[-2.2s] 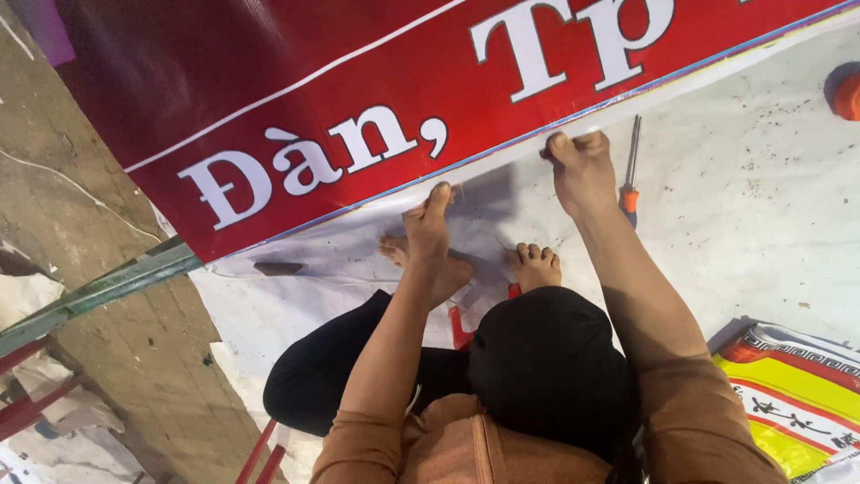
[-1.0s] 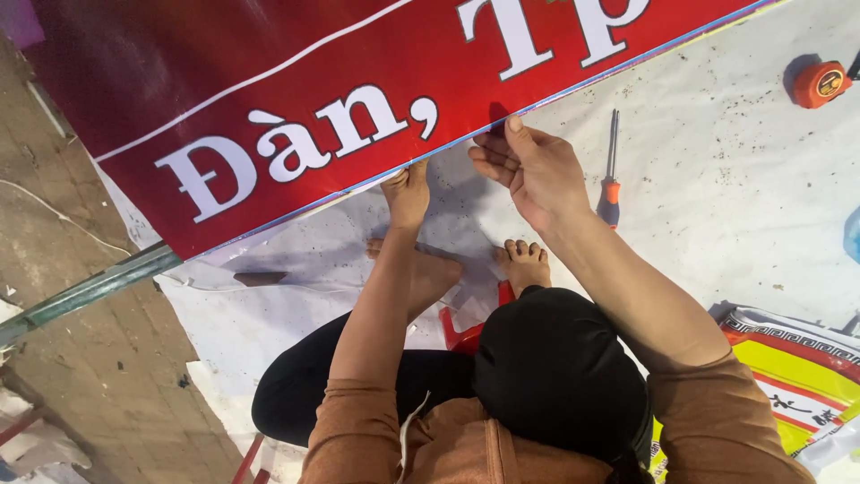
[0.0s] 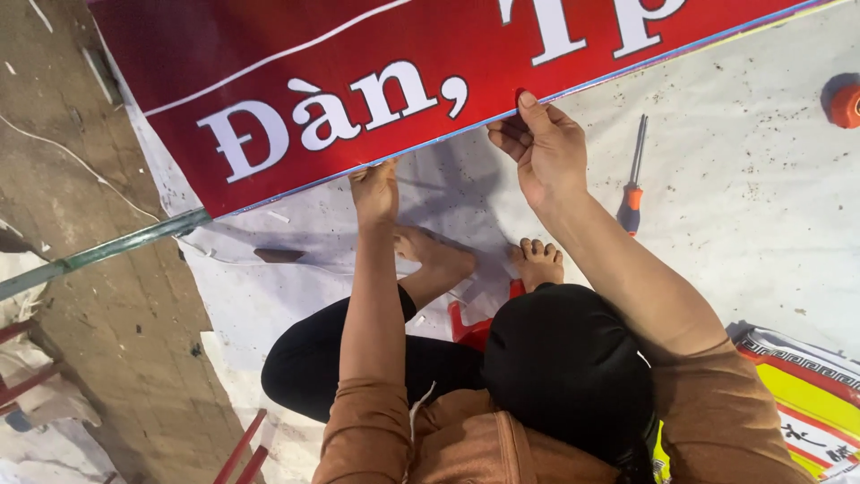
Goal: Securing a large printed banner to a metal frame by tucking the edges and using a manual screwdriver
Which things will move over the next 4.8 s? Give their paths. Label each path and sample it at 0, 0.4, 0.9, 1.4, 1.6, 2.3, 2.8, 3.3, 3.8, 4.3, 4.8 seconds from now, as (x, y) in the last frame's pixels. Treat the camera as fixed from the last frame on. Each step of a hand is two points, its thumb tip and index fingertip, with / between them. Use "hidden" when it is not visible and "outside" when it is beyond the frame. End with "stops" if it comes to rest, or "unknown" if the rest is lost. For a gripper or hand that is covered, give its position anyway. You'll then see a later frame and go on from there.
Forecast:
large red printed banner: (363, 74) (366, 77) (374, 87) (370, 89) (369, 94) (362, 100) (358, 95) (359, 90) (355, 91) (381, 96) (382, 92)
left hand: (388, 156)/(372, 145) (346, 183)/(324, 168) (321, 165)/(312, 157) (392, 193)/(348, 188) (399, 154)/(323, 118) (381, 142)/(314, 114) (341, 182)/(282, 172) (358, 135)/(372, 126) (238, 190)/(260, 174) (250, 178)/(268, 168) (388, 178)/(385, 179)
right hand: (530, 96)/(518, 106) (534, 88)/(524, 98) (532, 89)/(525, 98) (523, 86)/(515, 90) (518, 86)/(511, 91) (515, 81)/(505, 84) (517, 76)/(506, 81) (515, 74)/(503, 80) (515, 76)/(504, 83) (532, 76)/(520, 81) (535, 79)/(523, 81)

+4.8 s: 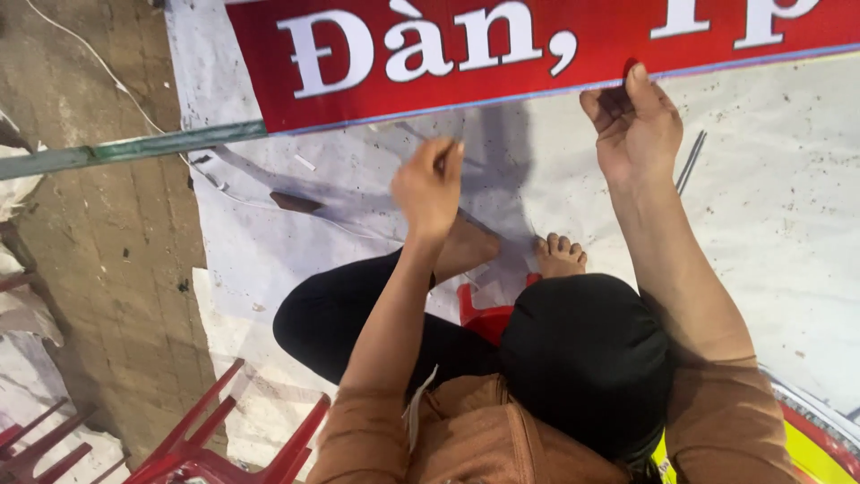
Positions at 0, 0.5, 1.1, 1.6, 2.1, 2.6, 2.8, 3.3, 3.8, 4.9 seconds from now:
large red printed banner: (470, 48) (466, 38) (458, 28) (457, 31) (442, 26) (440, 21) (442, 14) (438, 15) (434, 1) (450, 1)
left hand: (459, 141)/(454, 142) (461, 98)/(420, 49) (518, 79)/(520, 77) (539, 70)/(540, 69) (519, 74)/(518, 71) (518, 73)/(519, 70) (519, 76)/(516, 64) (515, 78)/(517, 69) (514, 78)/(513, 70) (505, 88)/(507, 79)
right hand: (642, 66)/(625, 67) (653, 54)/(631, 57) (648, 48)/(629, 52) (641, 59)/(628, 60) (724, 65)/(700, 55) (717, 65)/(689, 67) (690, 100)/(702, 107) (654, 95)/(651, 91) (758, 94)/(728, 84) (729, 65)/(678, 59)

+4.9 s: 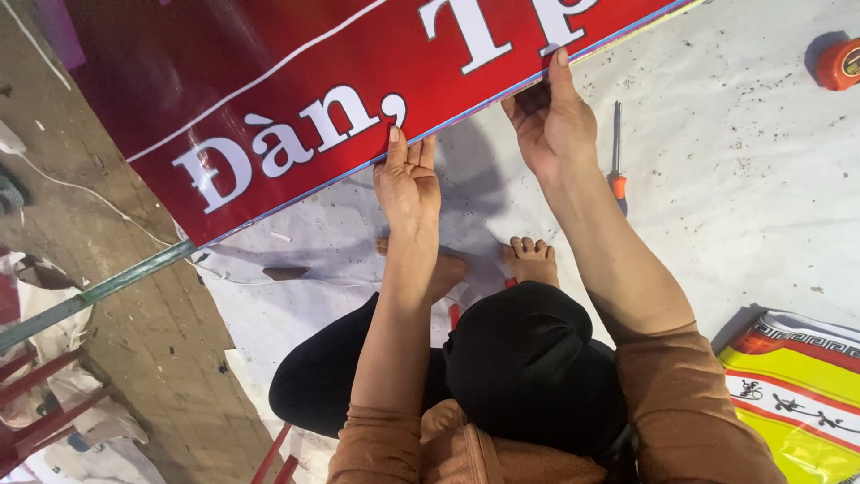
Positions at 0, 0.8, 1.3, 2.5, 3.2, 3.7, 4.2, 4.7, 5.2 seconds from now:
large red printed banner: (309, 83) (302, 86) (315, 91) (355, 62) (347, 91) (333, 91) (322, 99) (330, 91) (343, 73)
left hand: (391, 134)/(395, 122) (392, 138)/(389, 124) (403, 149)/(396, 135) (326, 162)/(321, 158) (328, 186)/(324, 182) (320, 196)/(309, 187) (316, 200)/(310, 188) (318, 190)/(302, 183) (407, 214)/(402, 201)
right hand: (567, 60)/(535, 61) (611, 20)/(567, 15) (670, 7)/outside (660, 27)/(660, 16) (377, 217)/(373, 199) (343, 213)/(342, 189) (503, 96)/(486, 67) (482, 102)/(460, 112) (488, 75)/(474, 99)

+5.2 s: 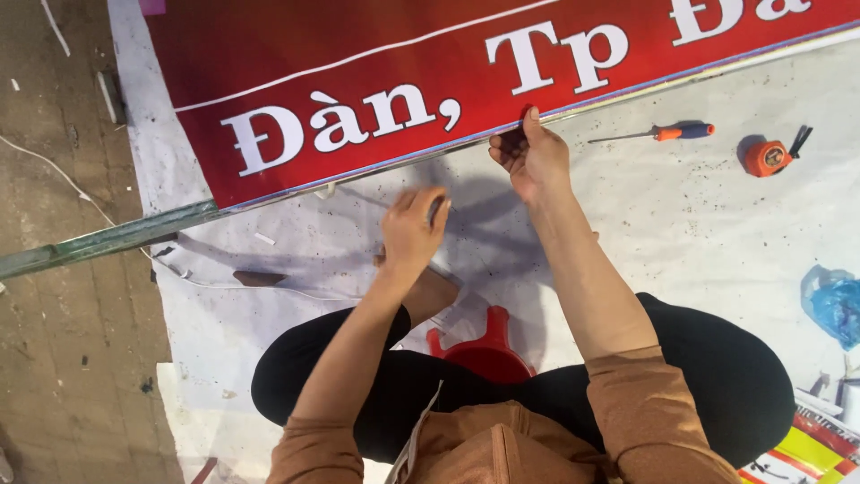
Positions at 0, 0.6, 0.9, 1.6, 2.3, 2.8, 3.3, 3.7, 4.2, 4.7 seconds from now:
large red printed banner: (423, 74) (407, 74) (405, 83) (379, 73) (391, 67) (387, 72) (382, 76) (382, 82) (386, 91) (424, 92)
left hand: (450, 197)/(448, 185) (441, 144)/(459, 117) (444, 158)/(465, 127) (529, 119)/(529, 119) (531, 125)/(529, 121) (528, 128)/(519, 114) (525, 131)/(504, 121) (516, 131)/(496, 121) (378, 157)/(375, 160) (401, 170)/(400, 161)
right hand: (539, 107)/(518, 125) (567, 98)/(545, 117) (641, 98)/(618, 100) (649, 77)/(619, 72) (643, 101)/(621, 90) (633, 103)/(610, 93) (594, 108)/(566, 113) (594, 110)/(564, 97) (588, 104)/(561, 99) (519, 99)/(492, 92)

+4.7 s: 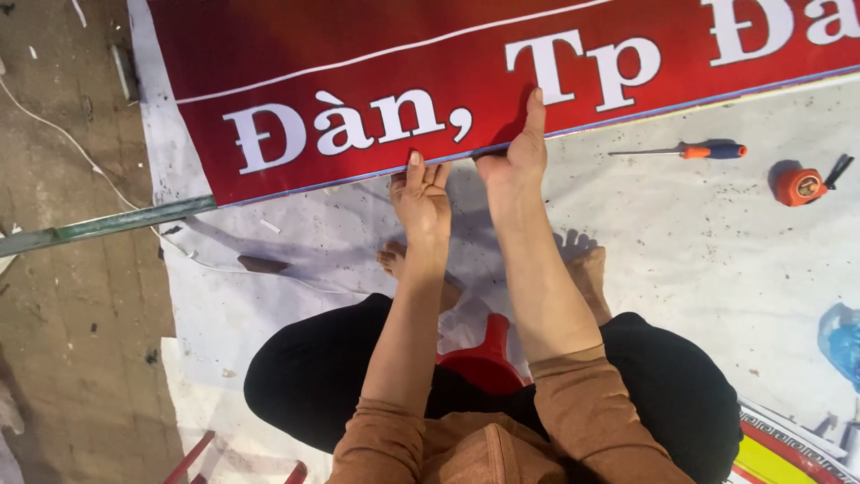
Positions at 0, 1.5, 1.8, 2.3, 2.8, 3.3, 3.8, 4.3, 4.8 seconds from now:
large red printed banner: (443, 78) (480, 74) (476, 73) (475, 66) (486, 63) (491, 53) (505, 33) (504, 38) (510, 35)
left hand: (412, 157)/(412, 148) (380, 137)/(386, 139) (416, 149)/(406, 152) (355, 132)/(370, 129) (386, 158)/(387, 158) (389, 145)/(381, 144) (405, 149)/(395, 143) (433, 179)/(429, 165) (420, 155)/(423, 132)
right hand: (542, 94)/(515, 84) (516, 116)/(495, 117) (513, 116)/(491, 117) (512, 117)/(487, 119) (515, 119)/(492, 121) (496, 132)/(478, 150) (450, 148)/(468, 140) (459, 143)/(474, 142) (560, 125)/(557, 107)

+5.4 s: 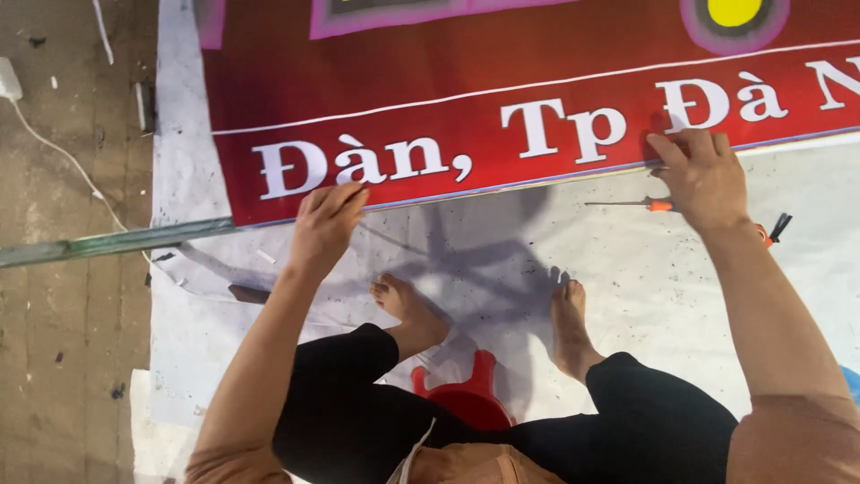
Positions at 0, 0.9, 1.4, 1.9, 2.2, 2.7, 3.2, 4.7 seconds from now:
large red printed banner: (504, 91) (512, 104) (521, 107) (516, 94) (507, 89) (494, 43) (461, 4) (489, 10)
screwdriver with orange and blue handle: (645, 204) (645, 204) (645, 204) (645, 204) (645, 204) (645, 204) (645, 204) (585, 260)
left hand: (365, 209)/(371, 192) (328, 218)/(331, 191) (331, 233)/(321, 185) (410, 209)/(395, 166) (462, 195)/(454, 172) (454, 172)/(448, 153) (519, 157)/(531, 145) (591, 157)/(596, 151)
right hand: (655, 171)/(650, 141) (629, 192)/(642, 159) (420, 212)/(397, 179) (502, 198)/(490, 161) (525, 181)/(530, 165) (676, 153)/(688, 136) (627, 173)/(621, 171) (597, 276)/(602, 267)

